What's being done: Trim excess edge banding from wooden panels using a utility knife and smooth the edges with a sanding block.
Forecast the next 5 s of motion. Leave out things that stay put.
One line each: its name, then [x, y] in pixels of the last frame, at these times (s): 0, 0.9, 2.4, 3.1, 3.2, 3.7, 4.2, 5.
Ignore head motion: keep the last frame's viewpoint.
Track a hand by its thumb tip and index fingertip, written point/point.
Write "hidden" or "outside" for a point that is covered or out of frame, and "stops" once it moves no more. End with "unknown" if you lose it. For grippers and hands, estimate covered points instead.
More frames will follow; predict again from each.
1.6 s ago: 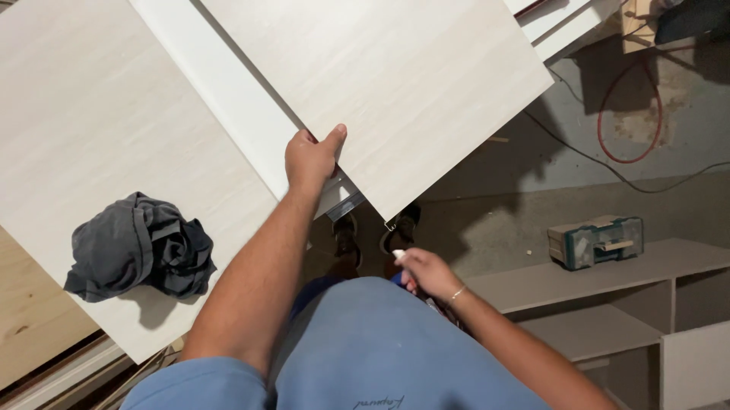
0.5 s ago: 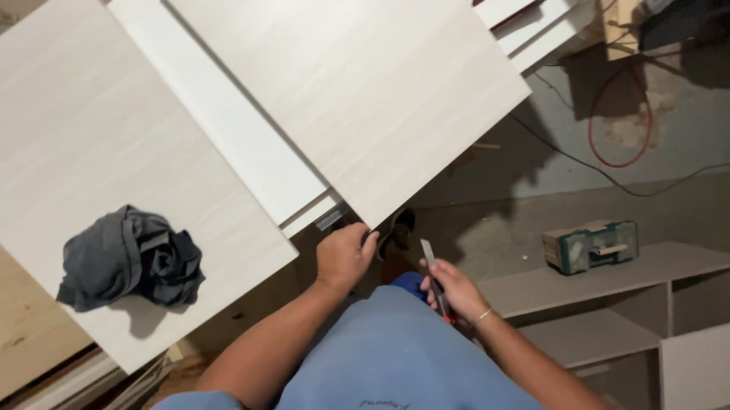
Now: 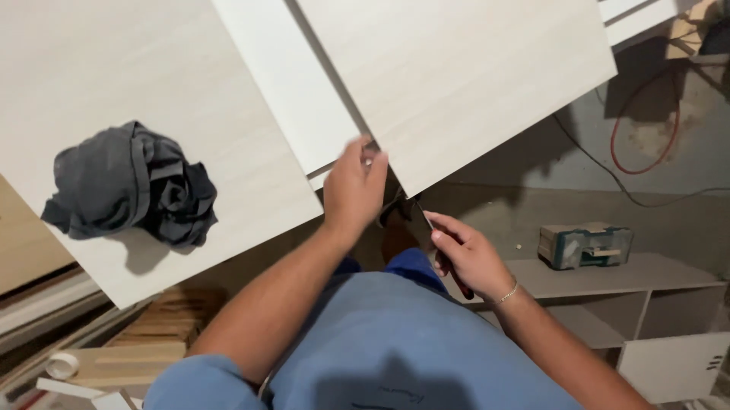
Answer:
pale wood-grain panel: [445, 63] [432, 76] [447, 77] [429, 29] [413, 3] outside outside outside
black and orange utility knife: [449, 260] [444, 247] [436, 239] [440, 243] [452, 233] [522, 149] [661, 55] [619, 127]
left hand: [382, 153]/[368, 138] [366, 72]/[338, 95] [368, 70]/[343, 94] [370, 79]/[351, 86] [371, 81]/[351, 89] [365, 87]/[331, 97] [501, 157]/[511, 122] [436, 132]/[425, 102]
right hand: [436, 234]/[431, 215] [432, 225]/[419, 209] [423, 219]/[416, 204] [421, 246]/[422, 222] [430, 242]/[434, 201] [511, 166]/[512, 129] [644, 54]/[659, 26] [609, 89]/[596, 98]

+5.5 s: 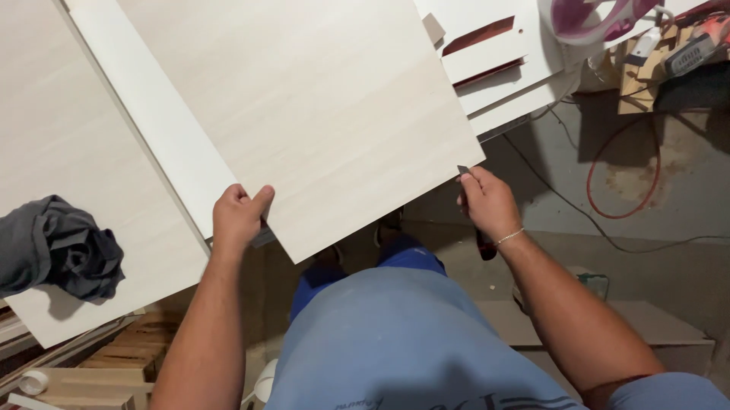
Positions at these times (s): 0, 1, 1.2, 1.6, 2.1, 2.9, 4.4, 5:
pale wood-grain panel: [302, 97] [327, 103] [321, 100] [303, 74] [307, 76] [303, 69] [309, 74] [306, 76]
black and orange utility knife: [477, 216] [341, 254] [303, 282] [418, 190] outside outside stops
white sanding block with red sandpaper: [484, 54] [484, 54] [484, 54] [484, 54] [484, 54] [492, 62] [381, 218] [354, 224]
left hand: [269, 193]/[255, 201] [276, 186]/[258, 204] [276, 185]/[259, 201] [300, 235]/[281, 233] [306, 251]/[310, 254] [259, 215]/[255, 223] [351, 145]/[361, 81] [350, 146]/[359, 82]
right hand: [466, 178]/[457, 183] [336, 246]/[335, 242] [300, 279]/[300, 274] [405, 182]/[406, 177] outside [487, 84]/[498, 59] [386, 202]/[418, 193] [359, 202]/[388, 191]

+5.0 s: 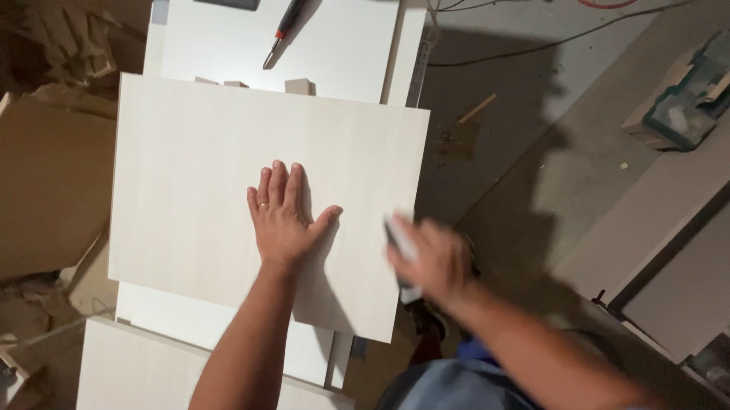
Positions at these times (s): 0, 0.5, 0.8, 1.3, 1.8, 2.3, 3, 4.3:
white sanding block with red sandpaper: [403, 260] [385, 324] [412, 211] [428, 151] [418, 197] [406, 260] [410, 221] [406, 49]
right hand: [389, 239]/[399, 207] [376, 311]/[374, 287] [402, 208]/[414, 179] [425, 144]/[437, 113] [401, 188]/[413, 161] [392, 251]/[398, 229] [399, 200]/[407, 180] [406, 78]/[390, 23]

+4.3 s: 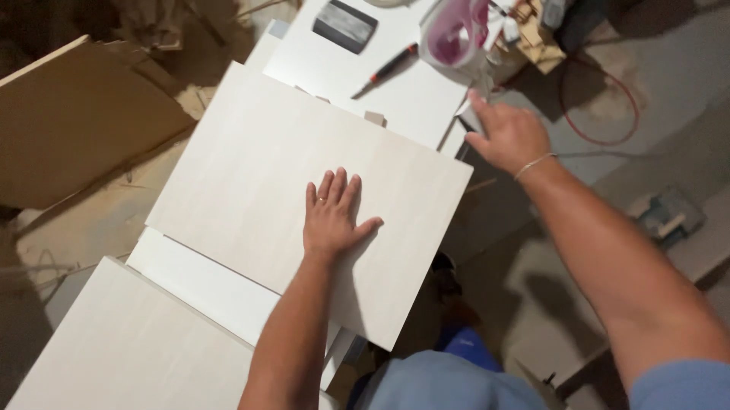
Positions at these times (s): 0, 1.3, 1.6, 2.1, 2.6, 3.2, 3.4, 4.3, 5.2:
pale wood-grain panel: [310, 203] [318, 206] [331, 210] [324, 209] [313, 205] [324, 199] [181, 220] [153, 326] [321, 204]
white sanding block with red sandpaper: [471, 117] [440, 109] stops
left hand: [382, 224]/[357, 179] [296, 266]/[262, 284] [299, 264]/[264, 284] [301, 264]/[268, 285] [288, 270]/[280, 291] [261, 289]/[280, 296] [235, 272]/[263, 248] [170, 361]/[207, 318] [286, 277]/[296, 294]
right hand: [467, 138]/[469, 96] [470, 172]/[463, 183] [454, 204]/[452, 215] [387, 352]/[397, 364] [412, 176]/[416, 146] [407, 130]/[405, 145] [494, 316]/[400, 313] [321, 224]/[333, 239] [400, 147]/[418, 149]

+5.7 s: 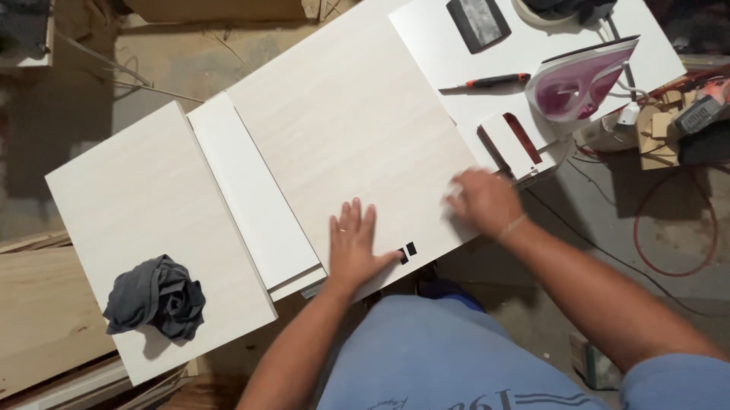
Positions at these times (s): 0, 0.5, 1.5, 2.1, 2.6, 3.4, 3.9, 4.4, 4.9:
pale wood-grain panel: [354, 142] [361, 143] [363, 147] [366, 144] [361, 136] [380, 121] stops
black and orange utility knife: [488, 82] [488, 82] [488, 82] [486, 82] [527, 152] [516, 251] [502, 261] [502, 260] [511, 253]
left hand: [396, 252]/[366, 205] [406, 259]/[376, 205] [398, 245]/[381, 203] [373, 266]/[340, 236] [376, 209]/[350, 175] [439, 164]/[426, 123] stops
right hand: [446, 204]/[455, 189] [419, 256]/[410, 249] [490, 150]/[505, 112] [480, 81]/[477, 83] [515, 152]/[518, 152] [499, 229]/[493, 241] [488, 243]/[476, 248] [491, 243]/[479, 248] [496, 237]/[488, 249]

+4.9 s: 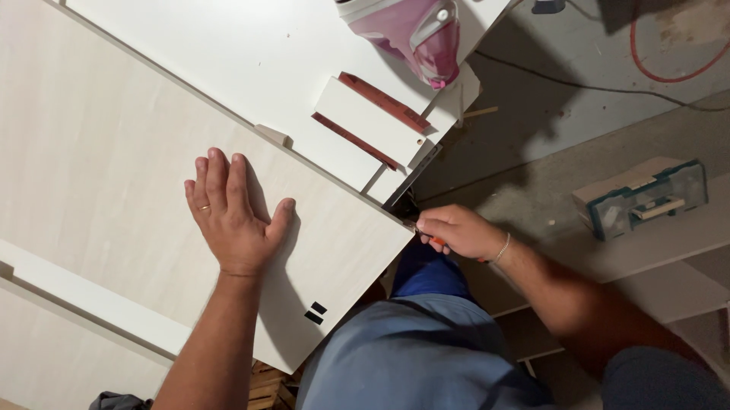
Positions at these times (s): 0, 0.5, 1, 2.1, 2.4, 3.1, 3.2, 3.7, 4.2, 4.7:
pale wood-grain panel: [165, 194] [165, 194] [165, 194] [165, 194] [165, 194] [165, 194] [165, 194] [165, 194] [168, 218] [176, 252]
black and orange utility knife: [443, 243] [443, 245] [450, 250] [449, 225] [441, 232] [440, 230] [440, 230] [448, 271] [444, 279] [435, 279]
left hand: [291, 198]/[239, 158] [292, 199]/[239, 157] [291, 198]/[239, 157] [290, 197]/[238, 156] [289, 197]/[237, 155] [284, 199]/[231, 156] [284, 199]/[231, 155] [284, 197]/[232, 153] [273, 273]/[229, 214] [268, 284]/[228, 210]
right hand: [421, 225]/[417, 241] [420, 226]/[423, 246] [423, 230]/[427, 249] [435, 218]/[438, 232] [431, 228]/[445, 235] [434, 231]/[438, 230] [431, 233]/[440, 232] [418, 238]/[429, 257] [421, 235]/[423, 253] [418, 244]/[413, 252]

